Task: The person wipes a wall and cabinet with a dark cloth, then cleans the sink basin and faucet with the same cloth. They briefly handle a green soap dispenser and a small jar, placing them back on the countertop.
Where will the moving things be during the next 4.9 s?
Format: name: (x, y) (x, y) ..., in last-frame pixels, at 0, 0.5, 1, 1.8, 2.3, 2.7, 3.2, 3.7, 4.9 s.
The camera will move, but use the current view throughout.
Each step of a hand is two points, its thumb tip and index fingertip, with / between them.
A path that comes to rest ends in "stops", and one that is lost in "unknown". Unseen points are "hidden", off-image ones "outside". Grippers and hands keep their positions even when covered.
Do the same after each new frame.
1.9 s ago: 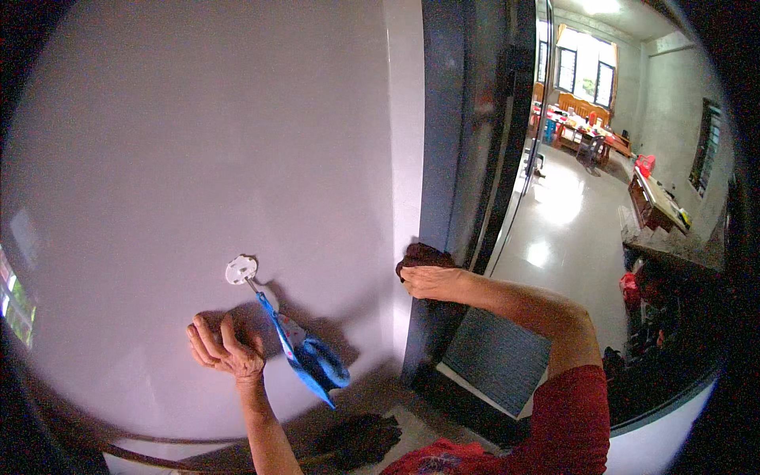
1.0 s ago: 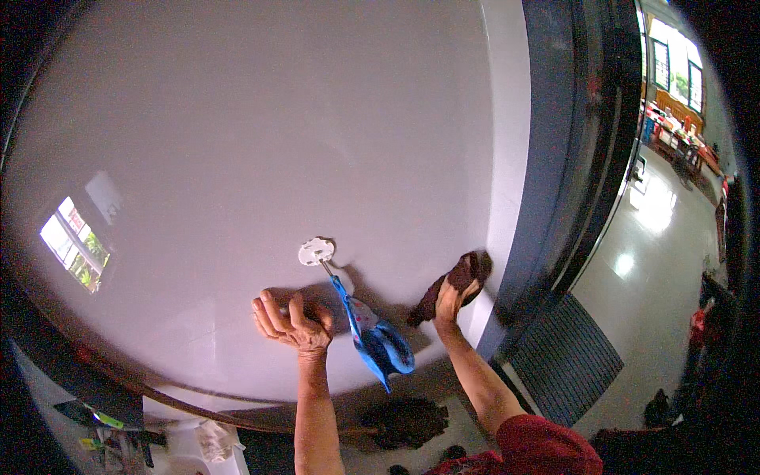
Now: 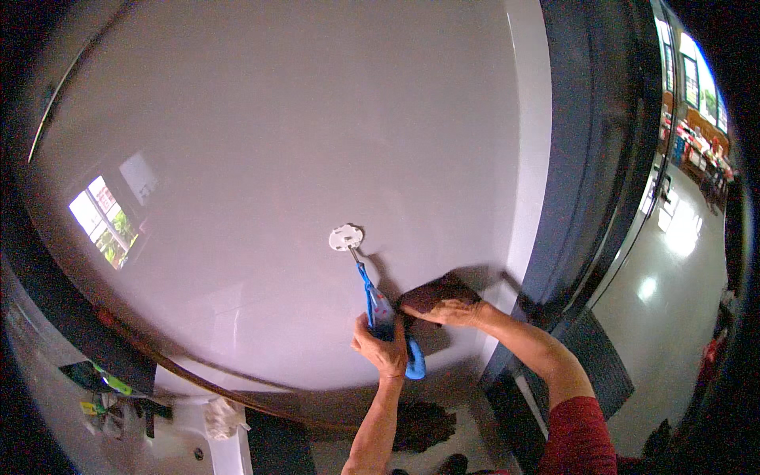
dark brown cloth: (437, 293) (442, 242) (366, 294) (366, 322) (408, 286) (348, 318) (475, 287) (324, 334) (456, 343)
blue hand towel: (386, 323) (298, 323) (282, 313) (263, 307) (264, 327) (268, 330) (268, 339) (264, 343) (251, 325)
left hand: (396, 321)/(364, 315) (278, 337)/(257, 341) (282, 337)/(255, 326) (279, 343)/(253, 345) (283, 338)/(261, 333) (282, 343)/(264, 337) (281, 342)/(267, 346) (275, 343)/(265, 339) (255, 338)/(247, 334)
right hand: (435, 311)/(410, 309) (428, 250)/(430, 218) (341, 317)/(324, 291) (355, 340)/(334, 329) (376, 291)/(394, 276) (329, 336)/(315, 329) (470, 274)/(495, 260) (307, 354)/(296, 344) (461, 332)/(476, 328)

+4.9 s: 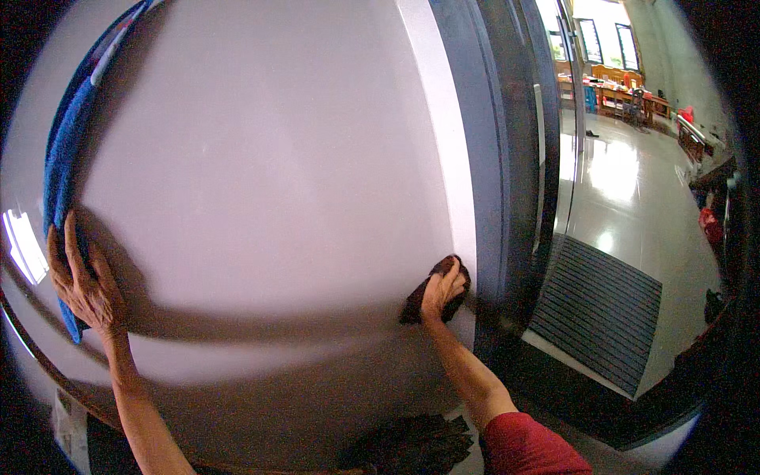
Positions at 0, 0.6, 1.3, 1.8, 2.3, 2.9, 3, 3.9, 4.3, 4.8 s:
dark brown cloth: (437, 291) (343, 174) (306, 318) (234, 323) (276, 200) (457, 59) (472, 73) (496, 111) (487, 182) (482, 299)
blue hand towel: (68, 142) (71, 140) (62, 175) (70, 171) (62, 167) (61, 179) (61, 178) (81, 171) (115, 183) (83, 210)
left hand: (85, 244)/(68, 214) (91, 240)/(74, 203) (96, 228)/(78, 192) (106, 227)/(88, 191) (90, 252)/(74, 214) (81, 246)/(69, 210) (81, 247)/(69, 211) (104, 248)/(93, 220) (174, 230)/(132, 224) (155, 229)/(106, 228)
right hand: (438, 271)/(457, 257) (300, 221)/(292, 162) (285, 337)/(254, 335) (223, 357)/(191, 350) (265, 238)/(227, 224) (431, 63)/(406, 47) (450, 78)/(433, 60) (475, 139)/(467, 123) (473, 201)/(462, 174) (474, 309)/(468, 296)

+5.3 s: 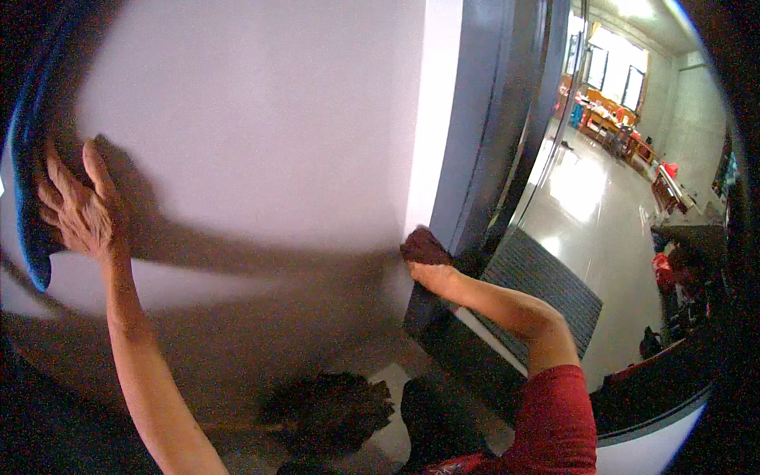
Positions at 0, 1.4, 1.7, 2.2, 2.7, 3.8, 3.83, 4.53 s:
dark brown cloth: (425, 249) (278, 173) (320, 190) (257, 290) (203, 16) (150, 189) (151, 195) (363, 183)
blue hand towel: (30, 131) (74, 77) (290, 56) outside stops
wooden-handled mop: (83, 386) (83, 386) (83, 386) (83, 386) (83, 386) (31, 310) (30, 286) (290, 168)
left hand: (89, 145)/(50, 138) (128, 143)/(79, 135) (367, 265)/(376, 233) (120, 236)/(73, 210) (139, 236)/(77, 207) (104, 344)/(75, 338) (114, 337)/(82, 328) (311, 235)/(274, 206)
right hand: (418, 262)/(418, 253) (256, 206)/(237, 186) (273, 219)/(257, 198) (236, 310)/(210, 306) (168, 34)/outside (145, 219)/(90, 214) (146, 225)/(93, 217) (369, 181)/(362, 138)

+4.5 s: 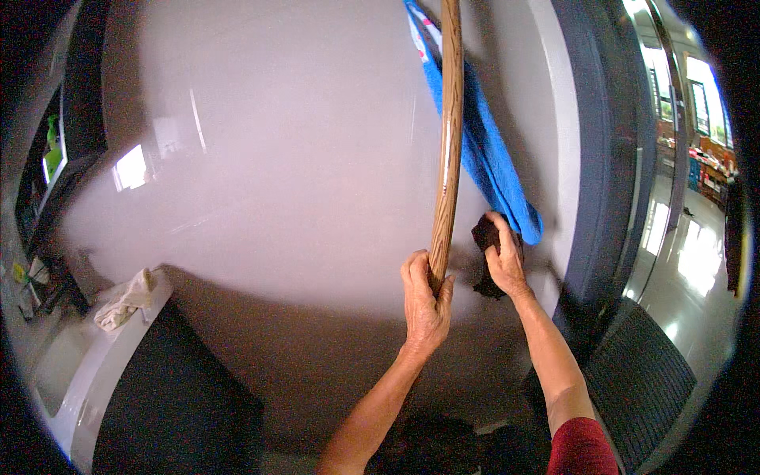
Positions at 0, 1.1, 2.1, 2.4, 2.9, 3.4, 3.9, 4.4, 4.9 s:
dark brown cloth: (489, 249) (559, 232) (277, 245) (330, 149) (336, 160) (332, 178) (336, 180) (338, 102) (244, 222)
wooden-handled mop: (443, 232) (498, 236) (469, 242) (469, 242) (469, 242) (487, 228) (519, 207) (513, 220) (513, 220)
left hand: (448, 278)/(428, 254) (495, 271)/(473, 243) (352, 298)/(279, 266) (353, 298)/(277, 265) (386, 380)/(358, 359) (444, 375)/(436, 373) (478, 358)/(469, 353) (288, 317)/(241, 312) (301, 303)/(231, 290)
right hand: (494, 248)/(490, 216) (559, 218)/(570, 198) (268, 257)/(243, 238) (315, 158)/(292, 131) (317, 171)/(295, 139) (307, 196)/(288, 161) (314, 197)/(292, 164) (311, 109)/(301, 74) (231, 239)/(206, 230)

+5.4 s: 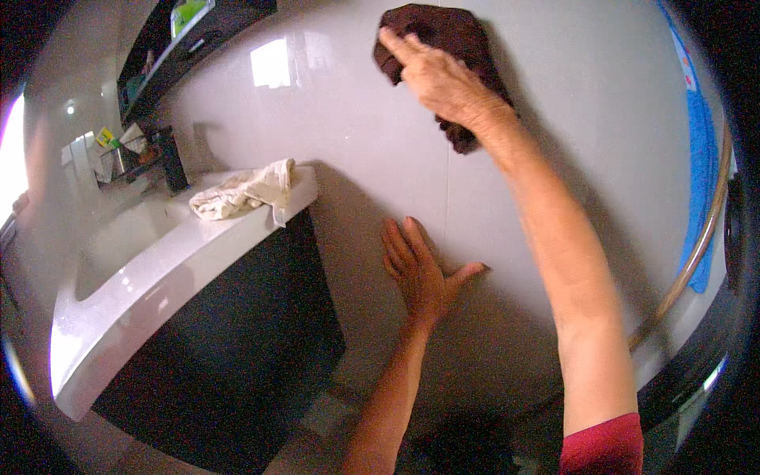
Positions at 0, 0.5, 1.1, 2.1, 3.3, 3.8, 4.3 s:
dark brown cloth: (445, 53) (396, 218) (383, 200) (403, 288) (410, 358) (467, 221) (426, 342)
left hand: (478, 267)/(406, 222) (404, 315)/(357, 284) (257, 341)/(233, 322) (245, 339)/(226, 319) (254, 319)/(234, 301) (229, 298)/(212, 281) (240, 309)/(221, 291)
right hand: (411, 64)/(391, 28) (380, 229)/(359, 215) (351, 221)/(334, 194) (403, 319)/(387, 299) (418, 375)/(401, 368) (434, 250)/(436, 220) (426, 350)/(409, 339)

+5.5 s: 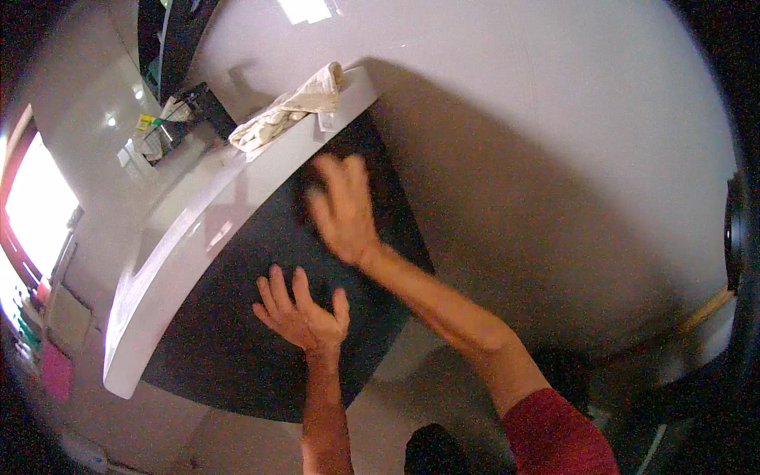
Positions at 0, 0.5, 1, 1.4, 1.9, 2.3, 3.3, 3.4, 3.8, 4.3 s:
dark brown cloth: (327, 196) (334, 191) (316, 242) (290, 230) (438, 296) (352, 333) (253, 322) (250, 370) (281, 295) (360, 225)
left hand: (339, 287)/(296, 273) (359, 325)/(307, 302) (337, 326)/(283, 296) (261, 357)/(230, 336) (280, 381)/(236, 357) (310, 388)/(261, 362) (320, 427)/(251, 408) (293, 446)/(222, 423) (280, 409)/(212, 381) (307, 408)/(224, 388)
right hand: (316, 200)/(319, 166) (338, 184)/(332, 152) (296, 261)/(289, 229) (288, 263)/(279, 223) (427, 286)/(442, 272) (333, 359)/(319, 333) (246, 378)/(220, 351) (248, 410)/(217, 392) (273, 350)/(233, 328) (350, 234)/(367, 189)

